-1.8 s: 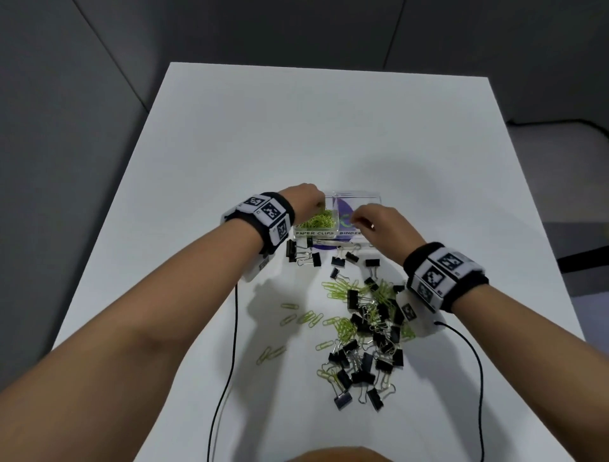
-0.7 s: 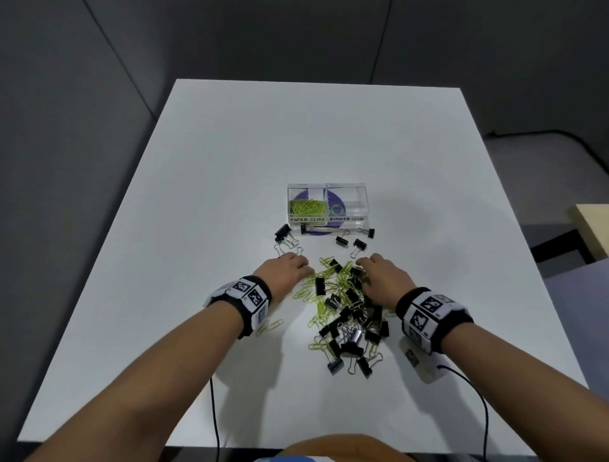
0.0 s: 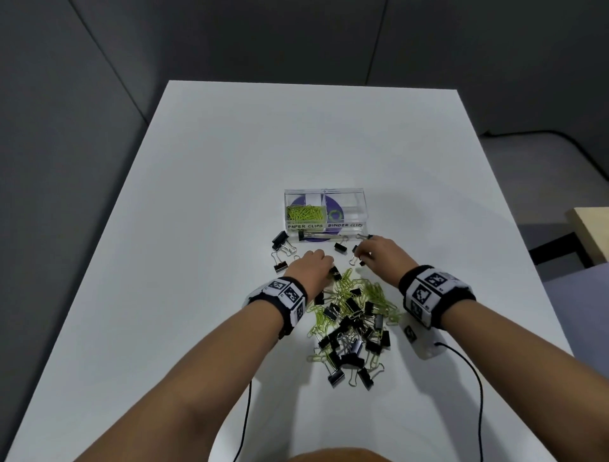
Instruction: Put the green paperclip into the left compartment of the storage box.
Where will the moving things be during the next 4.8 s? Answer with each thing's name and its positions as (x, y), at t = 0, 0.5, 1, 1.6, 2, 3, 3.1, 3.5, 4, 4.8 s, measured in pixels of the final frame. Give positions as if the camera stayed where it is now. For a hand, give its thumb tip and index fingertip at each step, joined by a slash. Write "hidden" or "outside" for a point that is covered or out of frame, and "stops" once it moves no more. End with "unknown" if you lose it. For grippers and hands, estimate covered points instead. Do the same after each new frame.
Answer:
small black binder clip: (335, 273) (335, 273) (335, 273) (342, 258) (357, 238) hidden hidden hidden hidden hidden
left hand: (330, 276)/(329, 257) (316, 275)/(319, 268) (324, 277)/(322, 268) (313, 264)/(312, 264) (309, 271)/(309, 269) (307, 289)/(309, 275) (308, 287)/(310, 277) (315, 281)/(316, 274) (299, 276)/(309, 271) (304, 303)/(300, 284)
right hand: (362, 253)/(356, 254) (368, 242)/(362, 245) (334, 285)/(334, 270) (343, 263)/(341, 252) (359, 244)/(358, 228) (346, 279)/(342, 275) (345, 281)/(342, 276) (343, 277)/(340, 275) (368, 256)/(359, 261) (367, 297)/(382, 293)

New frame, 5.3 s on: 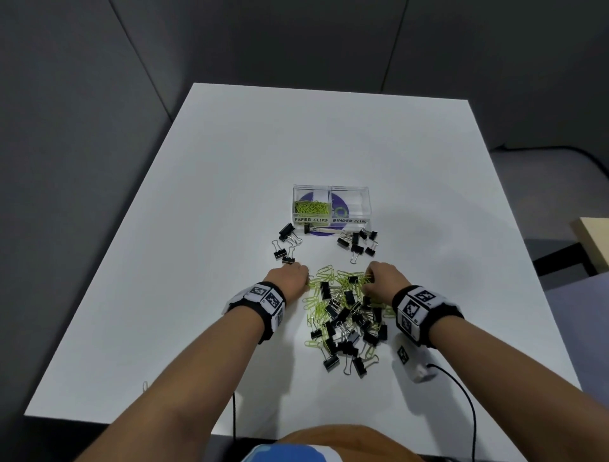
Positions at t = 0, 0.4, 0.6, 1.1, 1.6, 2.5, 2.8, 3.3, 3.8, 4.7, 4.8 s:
large black binder clip: (324, 291) (324, 291) (324, 291) (324, 291) (324, 291) (324, 291) (321, 291) (316, 293) (310, 294) (306, 246) (306, 246)
small black binder clip: (353, 280) (353, 280) (353, 280) (353, 280) (353, 280) (353, 280) (351, 279) (359, 261) (367, 243) hidden hidden
left hand: (308, 282)/(303, 276) (304, 276)/(302, 275) (301, 273)/(301, 278) (292, 216)/(289, 220) (290, 184)/(293, 186) (332, 265)/(341, 257) (331, 278)/(342, 270) (317, 289)/(324, 277) (316, 298)/(318, 279) (321, 289)/(330, 271) (314, 289)/(328, 274)
right hand: (364, 285)/(369, 278) (364, 281)/(364, 276) (365, 280)/(362, 278) (332, 199)/(327, 199) (316, 184)/(313, 183) (362, 272)/(358, 270) (352, 283)/(354, 271) (345, 281)/(347, 277) (365, 242)/(361, 241) (347, 293)/(337, 286) (346, 294)/(340, 288)

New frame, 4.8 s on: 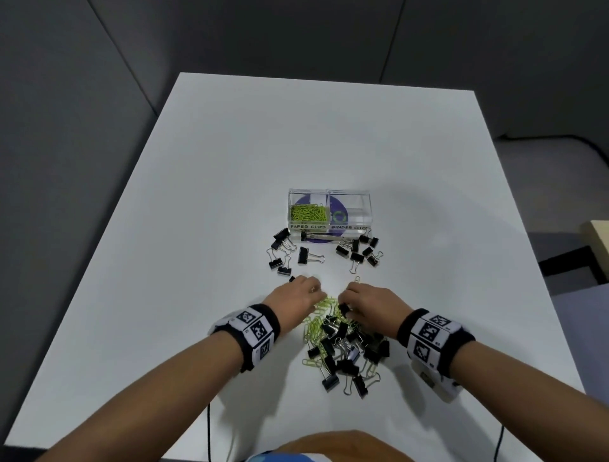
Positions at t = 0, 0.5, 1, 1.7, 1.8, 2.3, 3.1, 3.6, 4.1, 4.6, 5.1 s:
black binder clip: (344, 309) (359, 285) (344, 251) (345, 263) stops
black binder clip: hidden hidden hidden hidden hidden hidden hidden hidden hidden (326, 302) (315, 251)
left hand: (312, 302)/(327, 286) (286, 322)/(284, 308) (269, 316)/(272, 300) (191, 327)/(197, 321) (172, 346)/(176, 338) (135, 409)/(139, 397) (284, 295)/(291, 287) (290, 301)/(295, 299) (333, 330)/(340, 319) (320, 295)/(322, 292) (304, 250)/(311, 238)
right hand: (346, 309)/(339, 301) (351, 289)/(345, 281) (344, 254)/(340, 240) (326, 325)/(312, 304) (311, 339)/(291, 320) (309, 330)/(293, 333) (343, 288)/(338, 288) (343, 293)/(337, 290) (357, 325)/(355, 312) (345, 313)/(342, 300) (353, 337)/(344, 317)

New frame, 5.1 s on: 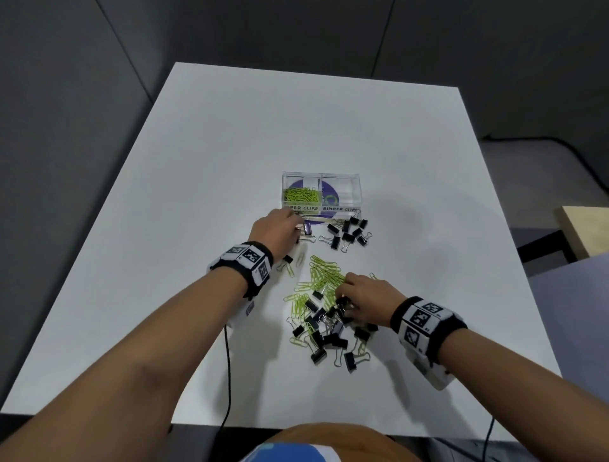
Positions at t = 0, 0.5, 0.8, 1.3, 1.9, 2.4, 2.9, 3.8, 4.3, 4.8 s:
black binder clip: (307, 230) (320, 227) stops
black binder clip: hidden hidden hidden (355, 289) (355, 289) (349, 288) (348, 265) hidden hidden hidden
black binder clip: hidden hidden hidden hidden hidden hidden hidden (327, 315) (327, 315) (296, 276)
left hand: (297, 228)/(304, 217) (298, 287)/(319, 273) (281, 268)/(291, 257) (290, 276)/(308, 271) (320, 304)/(328, 291) (319, 311)/(321, 292) (321, 307)/(331, 288) (306, 297)/(317, 298) (326, 317)/(334, 300) (305, 281)/(299, 266)
right hand: (343, 310)/(334, 292) (343, 309)/(337, 291) (343, 308)/(340, 294) (337, 254)/(337, 254) (363, 262)/(363, 253) (347, 290)/(340, 277) (339, 267)/(336, 264) (337, 299)/(342, 296) (349, 296)/(340, 293) (347, 301)/(347, 297)

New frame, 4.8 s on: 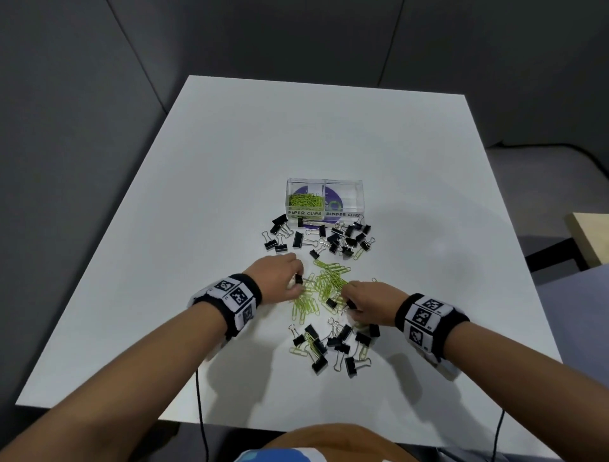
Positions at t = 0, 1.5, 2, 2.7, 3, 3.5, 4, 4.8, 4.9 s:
left hand: (307, 284)/(302, 270) (310, 288)/(330, 275) (323, 282)/(339, 264) (319, 299)/(332, 282) (311, 345)/(320, 326) (312, 326)/(318, 319) (314, 320)/(314, 313) (288, 297)/(291, 303) (281, 302)/(289, 311)
right hand: (349, 306)/(349, 301) (349, 323)/(337, 311) (333, 237)/(332, 229) (363, 293)/(353, 287) (367, 350)/(364, 323) (369, 320)/(370, 311) (370, 307)/(364, 313) (347, 332)/(345, 315) (346, 337)/(342, 316)

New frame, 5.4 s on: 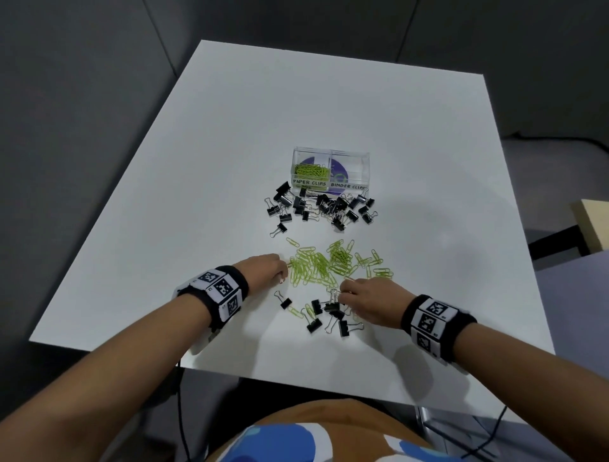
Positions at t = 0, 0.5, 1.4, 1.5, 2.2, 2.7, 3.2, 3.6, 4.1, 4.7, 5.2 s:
black binder clip: (314, 326) (314, 326) (314, 326) (314, 326) (314, 326) (314, 326) (313, 324) (316, 325) (304, 214) hidden hidden
small black binder clip: (285, 304) (285, 304) (288, 287) hidden hidden hidden hidden hidden hidden hidden hidden
left hand: (279, 272)/(282, 276) (285, 277)/(267, 286) (294, 290)/(294, 280) (300, 277)/(296, 277) (327, 294)/(311, 284) (321, 271)/(319, 273) (312, 330)/(316, 306) (314, 327)/(316, 310) (304, 218)/(298, 206) (310, 203)/(318, 186) (337, 313)/(347, 305)
right hand: (363, 313)/(350, 305) (337, 300)/(341, 274) (332, 282)/(342, 280) (335, 278)/(342, 277) (351, 277)/(357, 282) (349, 292)/(354, 287) (350, 288)/(351, 279) (352, 291)/(351, 282) (342, 219)/(346, 218) (344, 207)/(340, 200) (350, 327)/(357, 311)

